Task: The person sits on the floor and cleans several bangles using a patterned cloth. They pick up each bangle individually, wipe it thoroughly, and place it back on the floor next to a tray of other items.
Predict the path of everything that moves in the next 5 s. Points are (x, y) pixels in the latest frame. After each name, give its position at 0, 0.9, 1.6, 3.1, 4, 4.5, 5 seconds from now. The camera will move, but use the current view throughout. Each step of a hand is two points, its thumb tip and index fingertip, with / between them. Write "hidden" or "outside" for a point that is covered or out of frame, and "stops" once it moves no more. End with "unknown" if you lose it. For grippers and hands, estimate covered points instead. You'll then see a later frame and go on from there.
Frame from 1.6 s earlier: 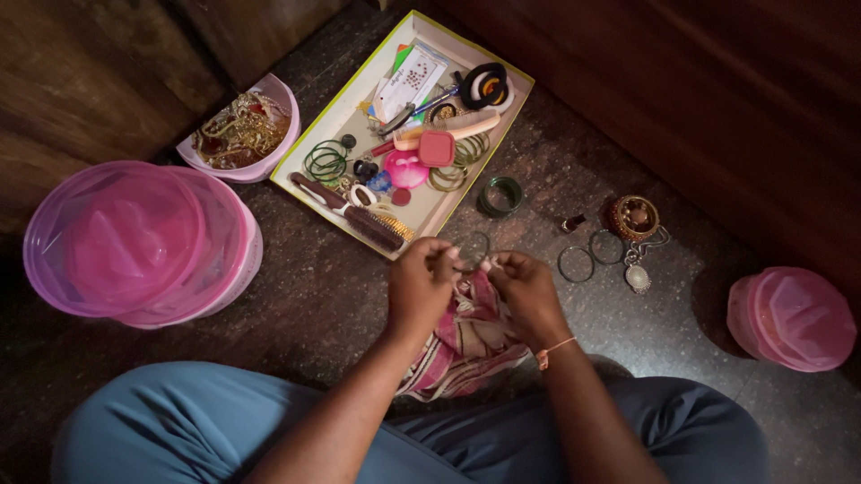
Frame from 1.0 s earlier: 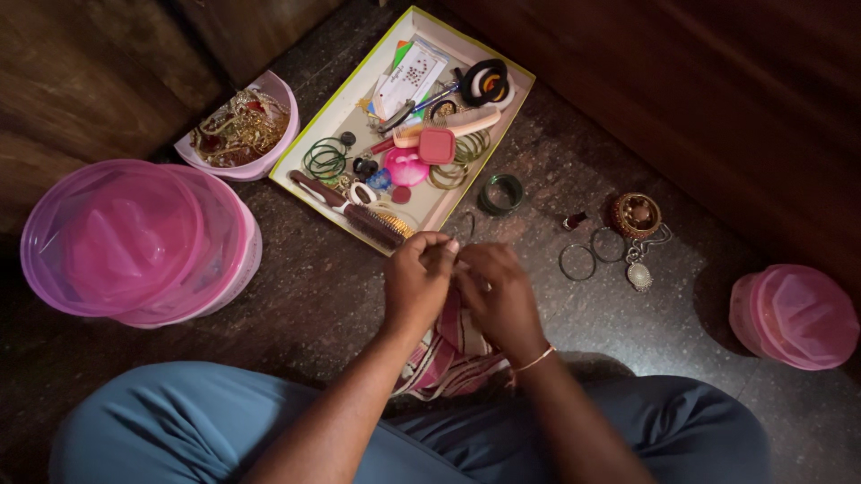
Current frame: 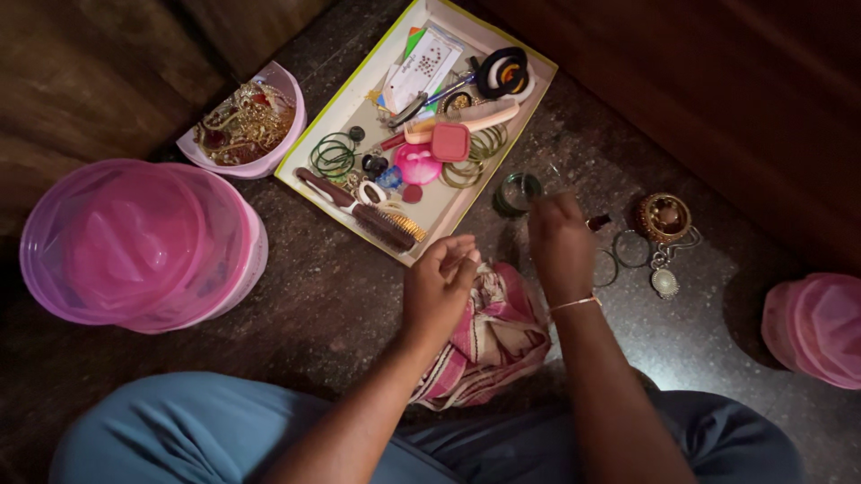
left hand: (475, 256)/(472, 243) (480, 254)/(476, 240) (482, 255)/(477, 238) (485, 259)/(478, 240) (481, 257)/(476, 239) (475, 266)/(474, 245) (473, 275)/(476, 258)
right hand: (537, 210)/(535, 206) (528, 215)/(524, 218) (506, 216)/(512, 202) (511, 217)/(520, 210) (517, 222)/(518, 196) (593, 256)/(603, 262) (589, 268)/(595, 265)

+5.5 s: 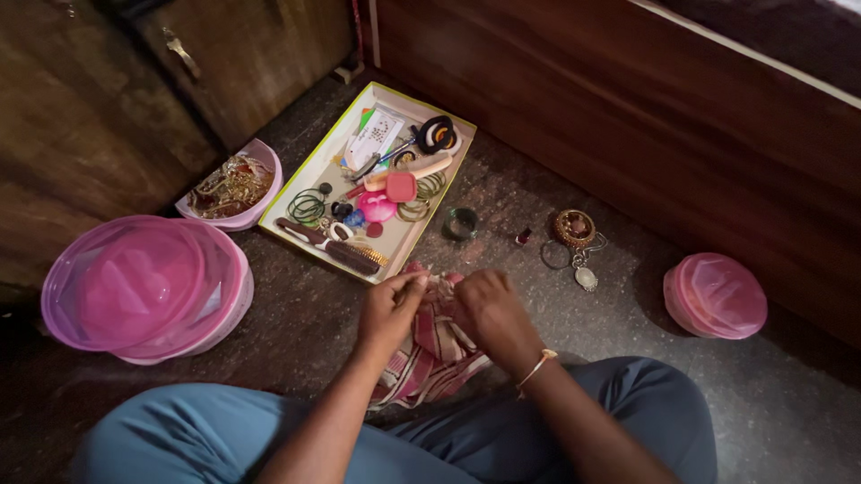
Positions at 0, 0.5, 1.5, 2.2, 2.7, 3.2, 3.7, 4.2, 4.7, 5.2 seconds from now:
thin green bangle: hidden hidden (419, 260) (441, 270) (419, 255) (442, 289) (447, 289) (446, 289) (445, 288) (444, 282)
pink and white striped cloth: (430, 343) (430, 351) (446, 328) (462, 345) (464, 353) (457, 357) stops
left hand: (423, 282)/(425, 276) (431, 278)/(427, 273) (408, 261)/(405, 260) (425, 266)/(424, 265) (411, 263)/(408, 261) (437, 278)/(437, 272) (436, 280)/(434, 273) (445, 284)/(448, 272) (437, 279)/(438, 267) (430, 276)/(424, 272)
right hand: (453, 309)/(458, 292) (446, 307)/(440, 285) (505, 266)/(505, 268) (472, 375)/(452, 364) (496, 299)/(475, 283) (461, 285)/(459, 269) (465, 283)/(466, 267) (450, 295)/(451, 288) (462, 285)/(460, 280) (454, 284)/(448, 283)

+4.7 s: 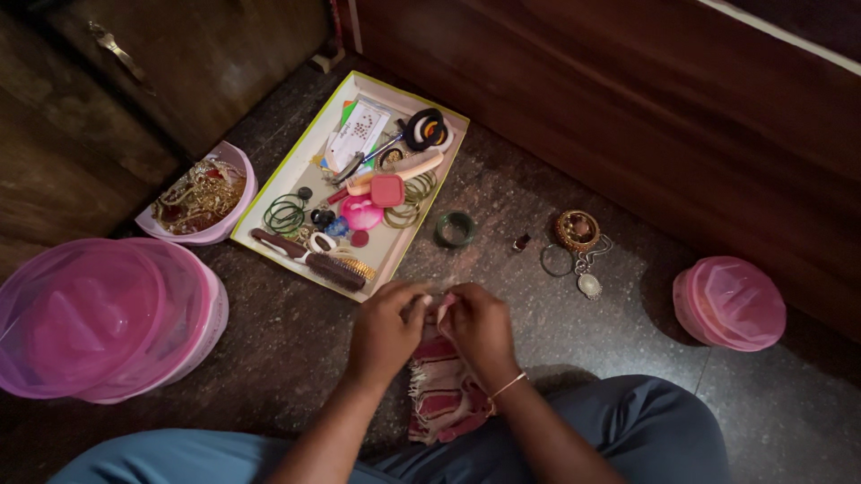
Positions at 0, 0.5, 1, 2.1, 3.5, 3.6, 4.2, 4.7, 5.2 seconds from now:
thin green bangle: (435, 304) (433, 297) (430, 305) (412, 276) (452, 227) (451, 228) (451, 229) hidden hidden
left hand: (424, 300)/(425, 287) (417, 295)/(411, 290) (416, 300)/(418, 298) (402, 284)/(399, 282) (412, 295)/(414, 285) (413, 296)/(413, 286) (412, 295)/(414, 286) (416, 298)/(417, 288) (418, 299)/(418, 289)
right hand: (453, 301)/(450, 296) (444, 300)/(438, 299) (444, 302)/(437, 298) (452, 309)/(449, 295) (463, 258)/(455, 248) (457, 258)/(453, 249) (459, 257)/(455, 249) (458, 261)/(453, 244) (458, 255)/(464, 256)

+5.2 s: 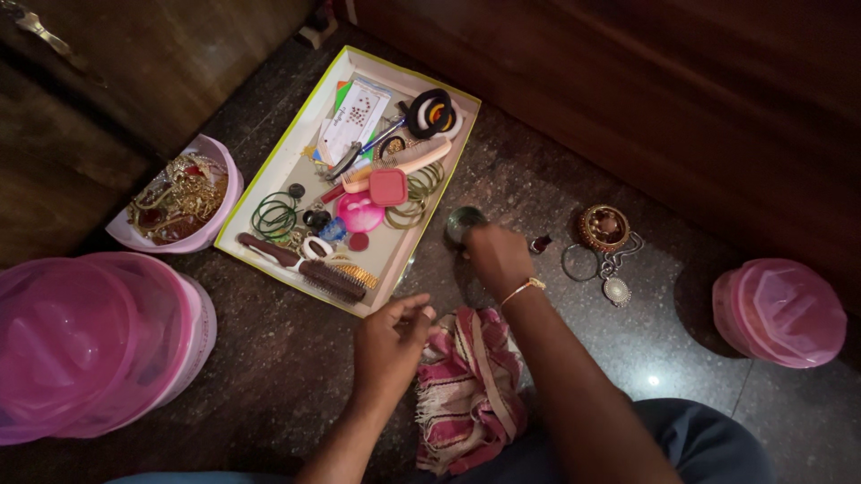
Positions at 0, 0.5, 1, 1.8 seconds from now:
stack of green bangles: (465, 227) (465, 227) (462, 227) (449, 295)
left hand: (429, 310)/(429, 297) (429, 313)/(428, 299) (431, 315)/(431, 301) (438, 327)/(415, 268)
right hand: (471, 251)/(477, 252) (475, 248)/(478, 246) (471, 254)/(471, 244) (458, 261)/(444, 282)

